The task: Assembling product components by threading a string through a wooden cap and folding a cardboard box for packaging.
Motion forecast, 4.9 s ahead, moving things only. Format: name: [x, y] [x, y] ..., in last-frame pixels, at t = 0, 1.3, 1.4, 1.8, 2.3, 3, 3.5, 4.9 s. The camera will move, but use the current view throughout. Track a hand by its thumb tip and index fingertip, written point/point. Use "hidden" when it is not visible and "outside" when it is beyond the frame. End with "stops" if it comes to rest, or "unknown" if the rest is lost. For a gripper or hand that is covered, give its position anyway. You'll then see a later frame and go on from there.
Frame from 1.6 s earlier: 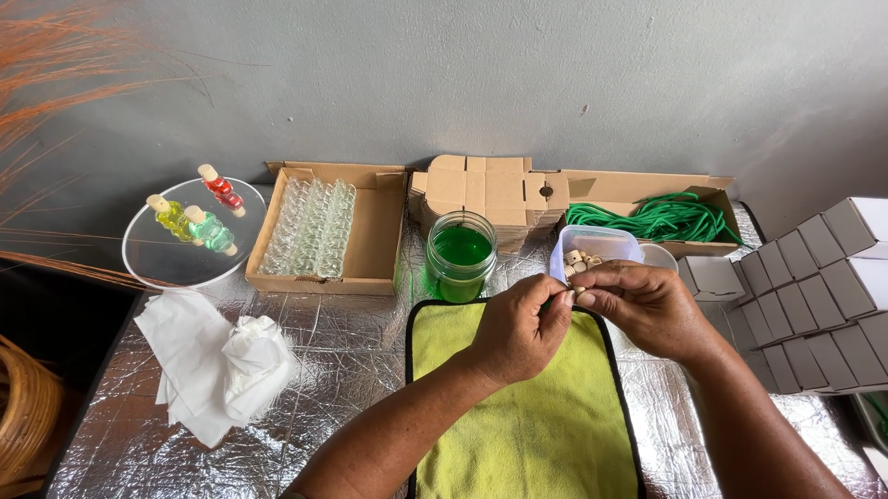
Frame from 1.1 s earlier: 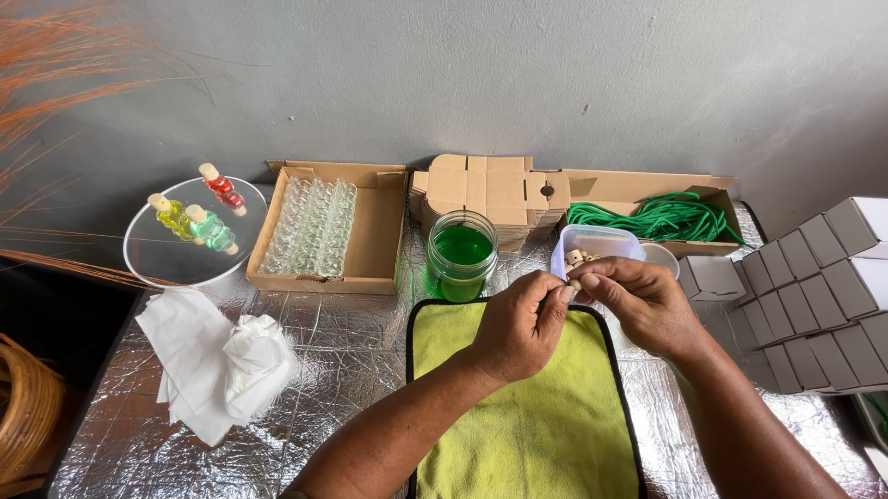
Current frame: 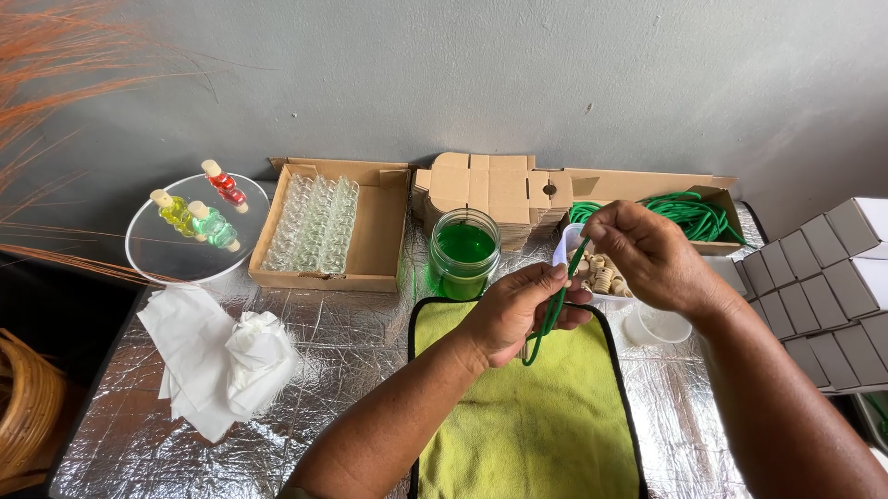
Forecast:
wooden cap with green cord: [552, 310] [566, 315] [566, 315] [573, 319] [575, 323] [574, 325] [565, 302] [581, 295]
left hand: [565, 265]/[571, 286] [573, 285]/[589, 308] [573, 285]/[591, 309] [579, 294]/[598, 313] [577, 294]/[594, 319] [578, 297]/[592, 324] [566, 284]/[572, 309] [570, 274]/[572, 304]
right hand: [598, 231]/[592, 240] [632, 183]/[625, 196] [631, 181]/[625, 194] [645, 175]/[637, 185] [661, 170]/[653, 183] [686, 175]/[674, 187] [601, 305]/[598, 246] [574, 310]/[573, 265]

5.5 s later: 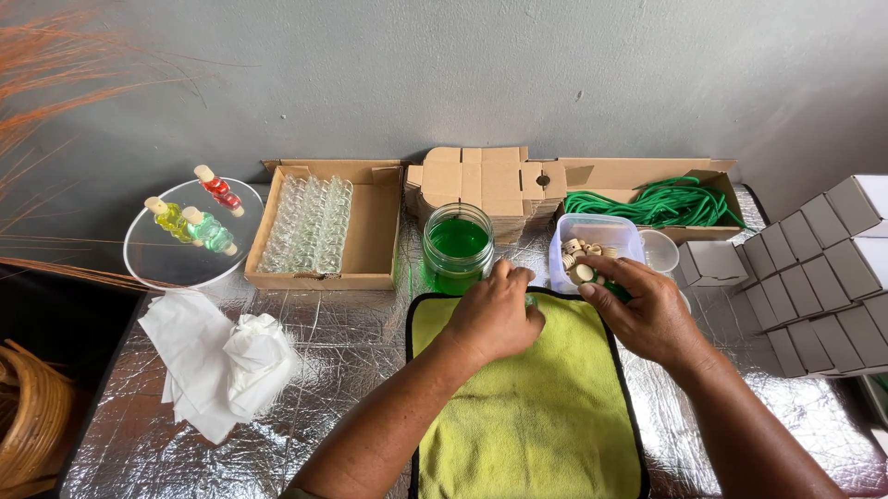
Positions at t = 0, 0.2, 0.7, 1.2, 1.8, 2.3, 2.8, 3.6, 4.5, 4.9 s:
wooden cap with green cord: [587, 274] [575, 284] [568, 280] [571, 277] [574, 271] [580, 266] [579, 269] [576, 271] [577, 274] [583, 270]
small glass bottle of green liquid: [530, 299] [528, 305] [547, 298] [553, 298] [557, 290] [570, 289] [568, 289] [559, 289] [558, 291] [566, 284]
left hand: [529, 307]/[528, 280] [511, 318]/[513, 302] [553, 318]/[543, 303] [557, 313]/[550, 305] [573, 297]/[568, 294] [562, 283]/[574, 291] [582, 306]/[566, 287] [578, 308]/[552, 285] [579, 304]/[557, 283] [563, 282]/[551, 275]
right hand: [582, 282]/[579, 253] [572, 294]/[568, 263] [570, 287]/[561, 261] [579, 281]/[566, 258] [574, 266]/[565, 241] [584, 264]/[574, 240] [585, 269]/[574, 247] [579, 270]/[570, 247] [577, 275]/[567, 251] [587, 270]/[576, 248]

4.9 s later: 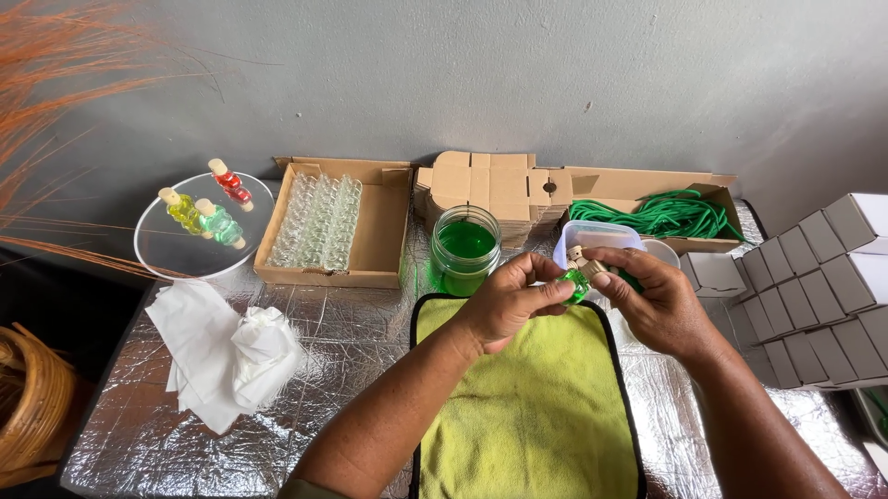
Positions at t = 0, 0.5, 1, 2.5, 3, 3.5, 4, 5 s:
wooden cap with green cord: [591, 272] [579, 281] [589, 273] [589, 295] [591, 291] [589, 293] [579, 283] [559, 287]
small glass bottle of green liquid: [573, 286] [564, 294] [576, 287] [564, 293] [564, 290] [562, 294] [560, 290] [547, 297]
left hand: [571, 282]/[558, 277] [585, 305]/[567, 289] [571, 289]/[579, 276] [570, 317]/[578, 268] [572, 322]/[569, 262] [581, 307]/[585, 274] [569, 304]/[583, 282] [527, 294]/[538, 241]
right hand: [596, 272]/[585, 250] [580, 282]/[570, 263] [591, 277]/[579, 256] [577, 308]/[569, 277] [582, 306]/[580, 274] [576, 305]/[577, 271] [579, 299]/[579, 262] [558, 293]/[551, 273]

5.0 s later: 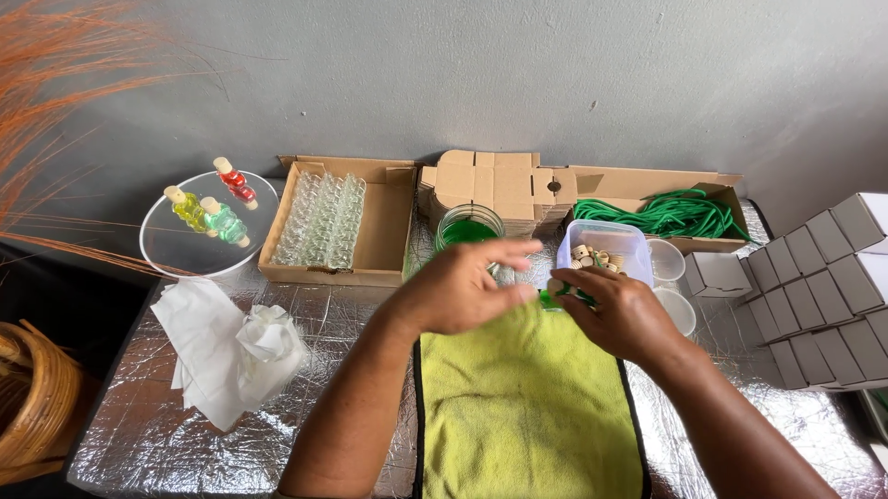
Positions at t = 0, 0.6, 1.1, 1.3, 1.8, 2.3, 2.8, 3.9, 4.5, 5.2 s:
wooden cap with green cord: [562, 288] [537, 288] [544, 280] [556, 290] stops
small glass bottle of green liquid: [549, 298] [528, 297] [528, 298] [530, 299] [530, 299] [530, 299] [530, 299] hidden hidden hidden
die-cut cardboard box blank: [498, 184] [498, 184] [498, 184] [498, 184] [496, 180] [495, 174] [509, 162] [525, 387] [519, 382] [518, 388]
left hand: [530, 296]/[541, 242] [435, 207]/[426, 194] [422, 191]/[414, 174] [426, 187]/[416, 172] [426, 190]/[419, 175] [442, 164]/[425, 152] [445, 152]/[430, 127] [483, 367]/[487, 317] [482, 358]/[488, 329] [479, 367]/[478, 342]
right hand: [561, 294]/[554, 274] [542, 297]/[534, 287] [549, 287]/[545, 274] [542, 248]/[535, 237] [524, 219]/[528, 206] [527, 214]/[525, 203] [544, 215]/[541, 190] [563, 363]/[564, 307] [562, 369]/[565, 329] [564, 320]/[551, 296]

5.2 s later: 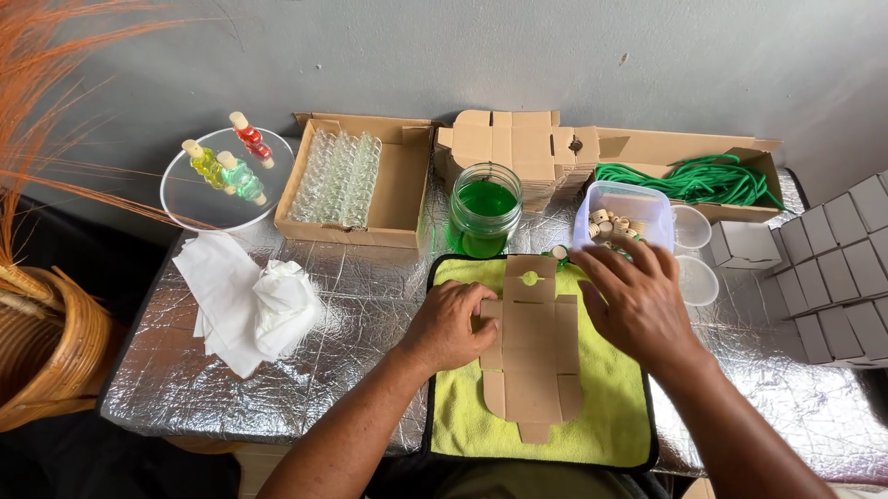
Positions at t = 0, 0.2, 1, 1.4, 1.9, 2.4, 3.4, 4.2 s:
small glass bottle of green liquid: hidden [551, 257] [545, 243] [554, 238] stops
left hand: [492, 326]/[492, 301] [489, 324]/[491, 302] [491, 322]/[491, 297] [494, 321]/[497, 298] [484, 319]/[509, 292] [504, 319]/[525, 297] stops
right hand: [581, 280]/[569, 256] [558, 269]/[548, 250] [544, 267]/[544, 249] [545, 354]/[542, 326] [540, 354]/[532, 326] [540, 353]/[533, 326] [576, 336]/[574, 304] [579, 331]/[566, 304]

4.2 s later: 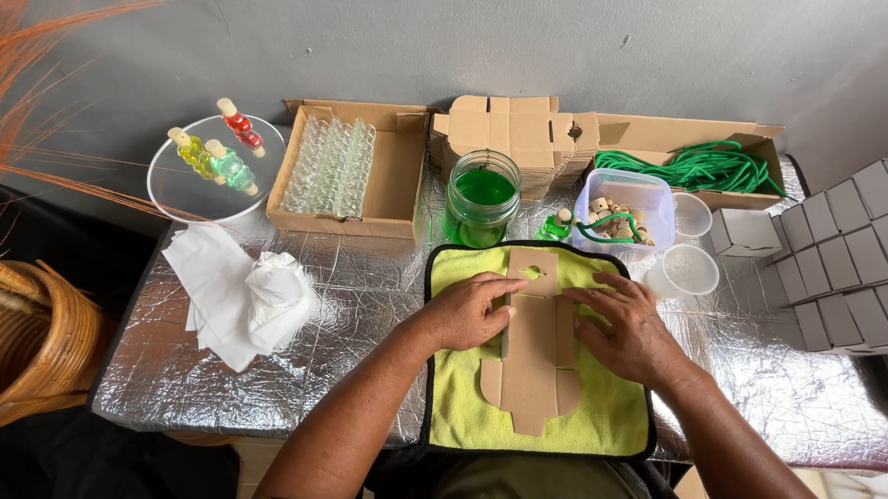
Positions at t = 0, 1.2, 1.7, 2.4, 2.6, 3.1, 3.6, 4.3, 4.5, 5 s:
die-cut cardboard box blank: [531, 342] [530, 342] [531, 345] [548, 345] [548, 346] [547, 347] [547, 346] [545, 351] stops
left hand: [509, 309]/[520, 283] [502, 369]/[520, 302] [526, 353]/[522, 301] [542, 344]/[539, 278] [543, 346]/[537, 282] [543, 347]/[535, 291] [542, 347]/[536, 294] [543, 347]/[524, 283] [544, 348]/[529, 269] [543, 345]/[531, 291]
right hand: [580, 322]/[566, 294] [567, 367]/[560, 289] [543, 355]/[555, 289] [561, 351]/[572, 292] [560, 355]/[570, 296] [581, 309]/[571, 297] [578, 311]/[578, 260] [572, 310]/[566, 282] [575, 309]/[568, 284] [584, 308]/[576, 299]

